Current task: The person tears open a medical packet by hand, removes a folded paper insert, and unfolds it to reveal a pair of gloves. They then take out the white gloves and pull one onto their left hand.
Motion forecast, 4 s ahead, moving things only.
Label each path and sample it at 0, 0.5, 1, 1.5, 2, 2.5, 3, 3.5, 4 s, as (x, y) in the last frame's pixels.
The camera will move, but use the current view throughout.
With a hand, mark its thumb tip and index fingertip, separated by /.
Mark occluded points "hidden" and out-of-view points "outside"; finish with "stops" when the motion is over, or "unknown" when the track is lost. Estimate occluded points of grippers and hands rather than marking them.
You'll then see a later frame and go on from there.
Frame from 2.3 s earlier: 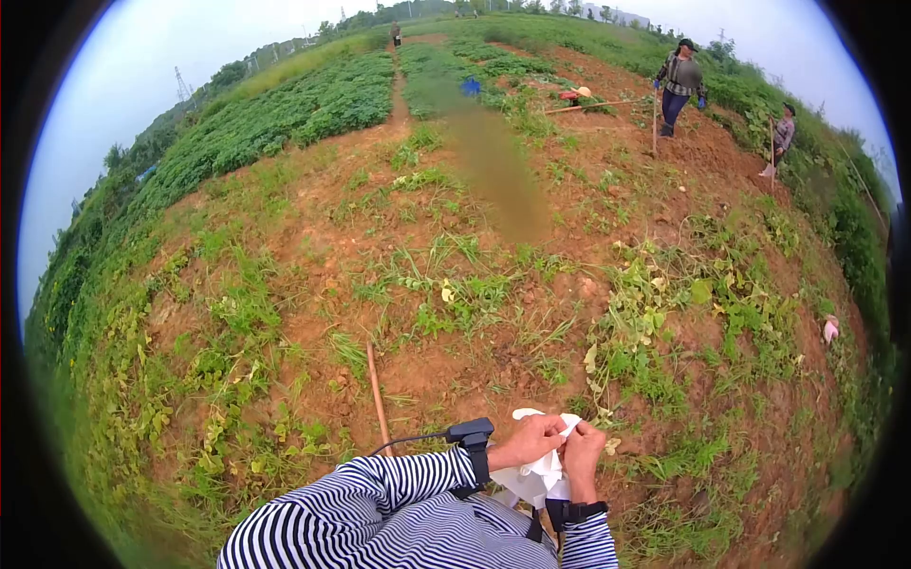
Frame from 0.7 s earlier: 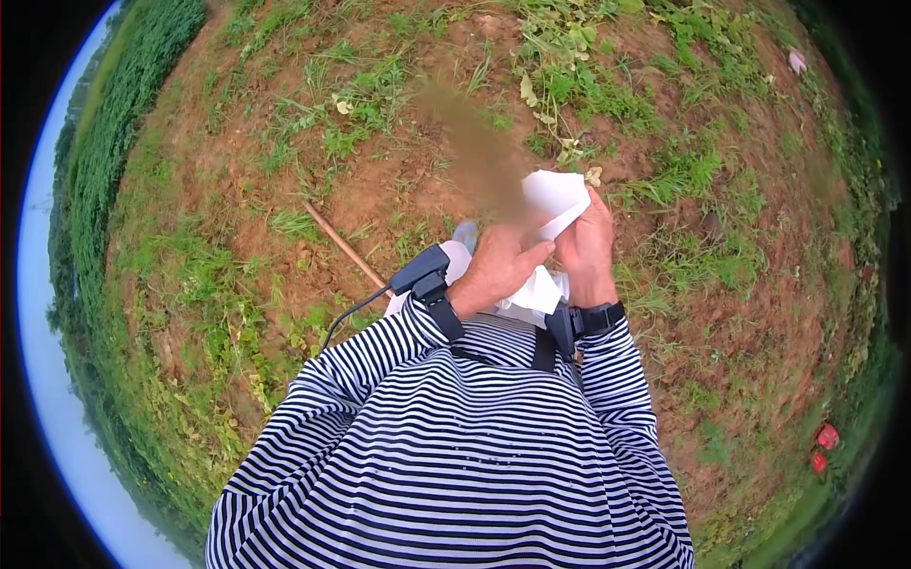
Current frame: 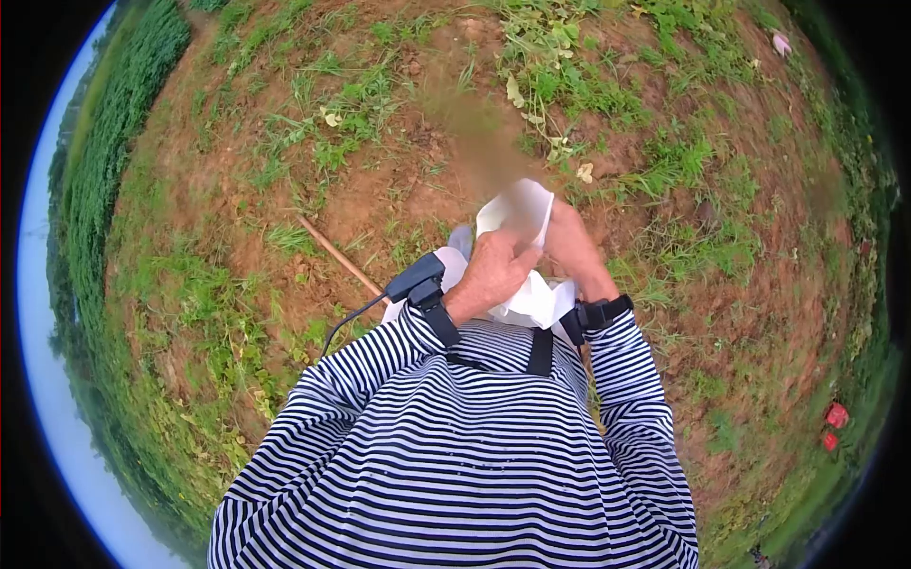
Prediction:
white paper glove wrapper: (527, 263) (527, 247) (517, 266) (497, 273) (497, 244) (526, 222) (543, 236) (525, 225) (547, 227)
white latex glove: hidden hidden hidden hidden hidden hidden (548, 244) (603, 233) (649, 225)
left hand: (532, 250)/(534, 242) (539, 254)/(534, 248) (521, 242)/(519, 239) (499, 209)/(496, 212) (493, 170)/(489, 173) (451, 171)/(452, 147) (503, 214)/(511, 212) (505, 213)/(521, 211) (546, 250)/(546, 251)
right hand: (521, 220)/(521, 206) (522, 203)/(518, 194) (509, 222)/(502, 218) (542, 236)/(536, 225) (528, 225)/(527, 211) (591, 177)/(583, 170) (586, 165)/(593, 149) (537, 235)/(545, 217) (670, 215)/(666, 209)

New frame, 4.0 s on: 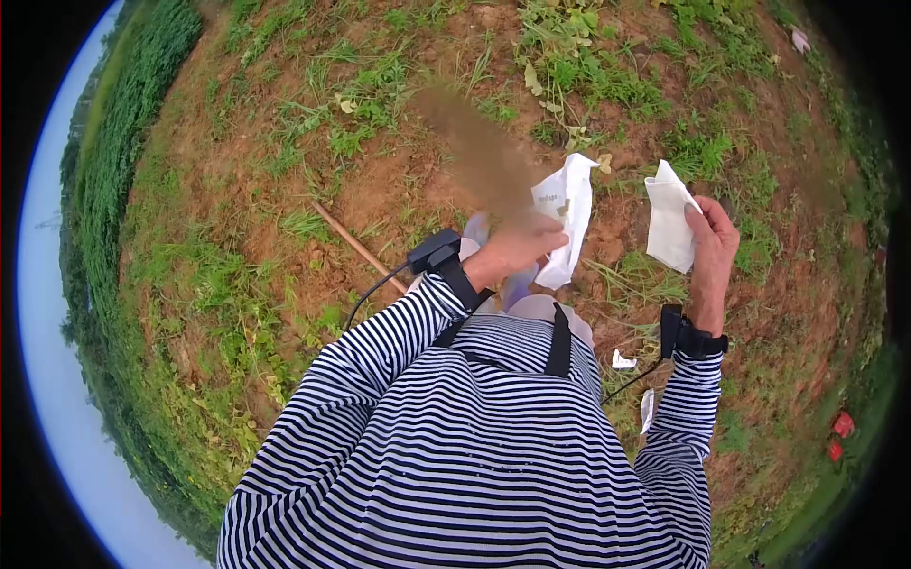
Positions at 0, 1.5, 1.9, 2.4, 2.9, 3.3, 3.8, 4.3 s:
white paper glove wrapper: (564, 216) (559, 293) stops
white latex glove: (669, 218) (536, 205) (532, 209) (546, 222) (534, 219) (534, 209) (541, 191) (517, 201)
white latex glove: (672, 223) (541, 211) (537, 215) (570, 224) (539, 222) (539, 212) (547, 186) (521, 204)
left hand: (563, 240)/(563, 241) (499, 181)/(509, 177) (493, 175)/(503, 170) (495, 184)/(503, 178) (524, 212)/(527, 211) (521, 205)/(523, 203) (523, 212)/(525, 201) (510, 197)/(522, 182)
right hand: (691, 209)/(687, 202) (584, 205)/(573, 225) (565, 220)/(558, 226) (578, 204)/(570, 213) (549, 229)/(568, 249) (559, 221)/(559, 222) (527, 223)/(532, 217) (573, 214)/(571, 216)

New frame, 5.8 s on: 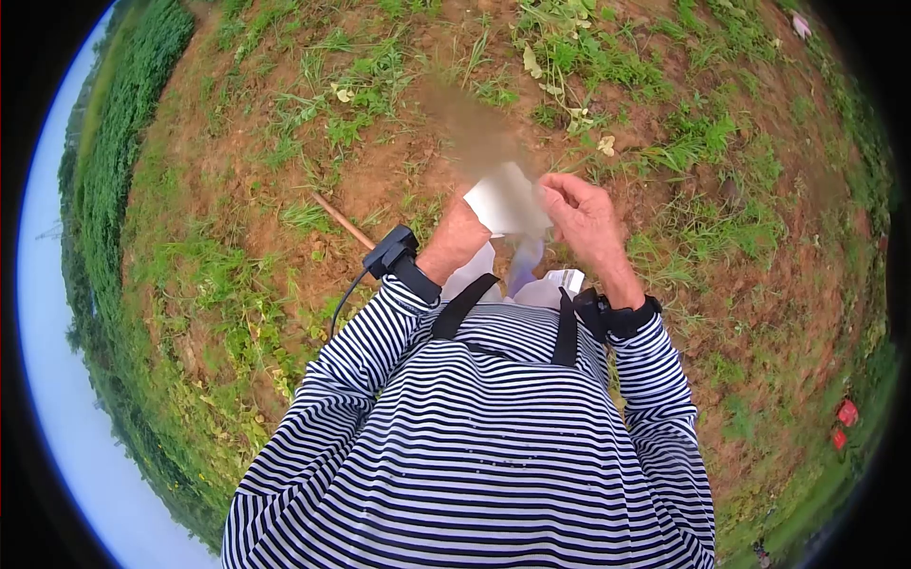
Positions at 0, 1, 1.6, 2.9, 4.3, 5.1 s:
white latex glove: (507, 202) (521, 191) (517, 196) (527, 185) (479, 215) (205, 190)
white latex glove: (511, 205) (527, 185) (520, 198) (532, 182) (448, 111) (227, 126)
left hand: (516, 206)/(522, 185) (515, 196)/(518, 205) (517, 214)/(522, 207) (534, 223)/(537, 212) (485, 199)/(485, 167) (211, 155)/(230, 143)
right hand: (537, 193)/(537, 192) (529, 212)/(527, 200) (530, 198)/(532, 197) (544, 184)/(537, 186) (463, 111)/(444, 101) (226, 118)/(225, 117)

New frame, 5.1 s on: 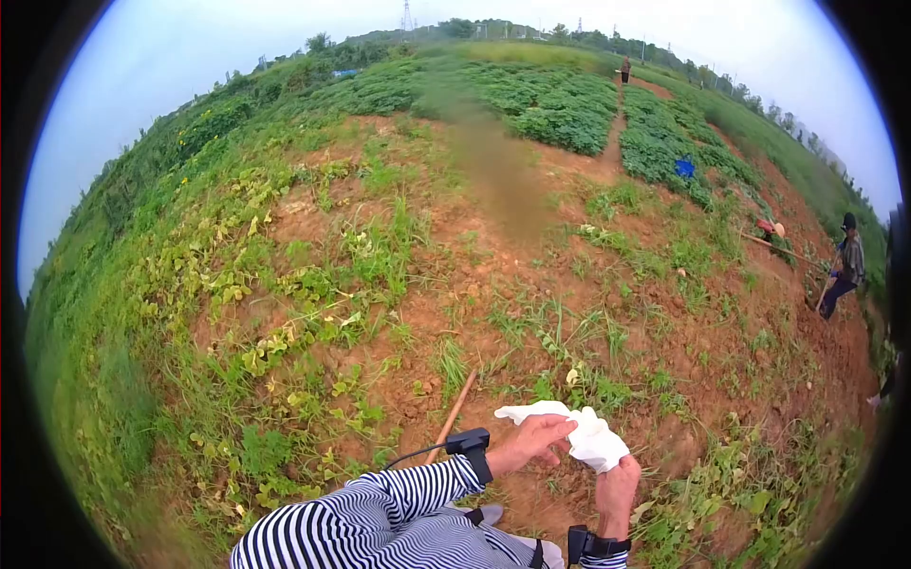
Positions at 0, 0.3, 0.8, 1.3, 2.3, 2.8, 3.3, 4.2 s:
white latex glove: (534, 414) (550, 461) (617, 445) (621, 481) (627, 494) (639, 492) (636, 434) (602, 451)
white latex glove: (595, 441) (593, 436) (641, 460) (657, 464) (656, 479) (646, 492) (646, 484) (637, 482)
left hand: (570, 426)/(575, 430) (569, 417)/(574, 422) (631, 416)/(634, 419) (654, 454)/(655, 458) (659, 456)/(664, 460) (658, 469)/(659, 475) (635, 416)/(640, 419) (604, 443)/(608, 446)
right hand: (605, 448)/(602, 436) (603, 443)/(601, 430) (646, 489)/(653, 473) (662, 478)/(664, 476) (645, 504)/(647, 501) (646, 484)/(644, 477) (660, 503)/(651, 504) (648, 481)/(651, 470)

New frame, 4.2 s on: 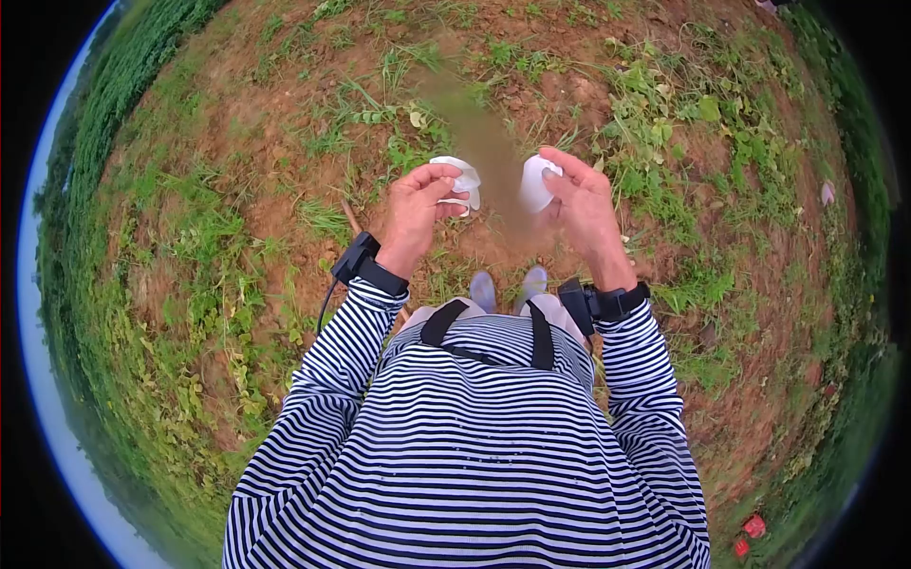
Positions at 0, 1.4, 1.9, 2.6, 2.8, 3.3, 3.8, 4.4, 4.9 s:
white latex glove: (458, 185) (492, 187) (485, 211) (485, 242) (482, 226) (495, 231) (486, 238) (478, 215) (460, 174)
white latex glove: (537, 184) (508, 191) (505, 211) (530, 227) (544, 256) (503, 266) (498, 264) (479, 281) (492, 302)
left hand: (450, 175)/(460, 171) (486, 185)/(485, 188) (485, 190)/(482, 194) (475, 213)/(477, 216) (481, 212)/(481, 214) (474, 212)/(470, 206) (474, 237)/(478, 226) (477, 236)/(479, 220) (454, 178)/(456, 156)
right hand: (548, 174)/(542, 156) (501, 238)/(502, 233) (519, 204)/(508, 193) (548, 215)/(536, 202) (537, 222)/(529, 218) (509, 237)/(512, 233) (486, 222)/(487, 217) (460, 243)/(459, 236) (454, 259)/(455, 253)

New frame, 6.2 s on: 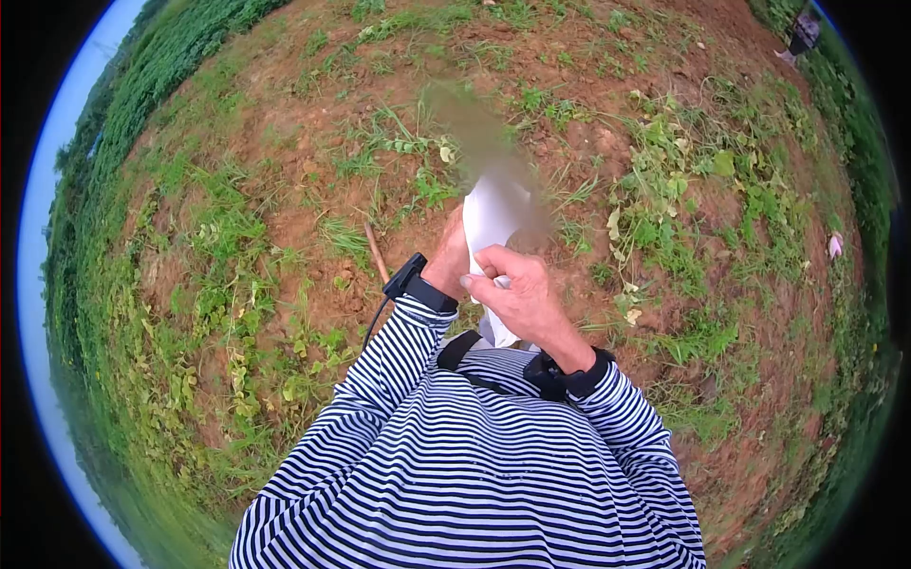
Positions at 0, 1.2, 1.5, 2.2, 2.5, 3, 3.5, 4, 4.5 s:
white latex glove: (492, 216) (495, 261) (496, 254) (501, 245) (493, 213) (503, 196) (467, 190) (501, 198) (517, 202)
white latex glove: (498, 324) (515, 313) (514, 303) (510, 321) (512, 317) (497, 310) (482, 304) (517, 319) hidden
left hand: (494, 199)/(514, 189) (486, 299)/(482, 297) (487, 296)/(486, 291) (511, 299)/(523, 272) (518, 238)/(508, 199) (530, 226)/(532, 202) (505, 199)/(501, 185) (528, 190)/(538, 181) (549, 197)/(560, 178)
right hand: (470, 280)/(484, 275) (500, 278)/(502, 276) (499, 268)/(503, 264) (483, 285)/(488, 282) (503, 278)/(507, 259) (530, 224)/(541, 217) (487, 251)/(493, 242) (503, 269)/(509, 268) (520, 267)/(527, 250)

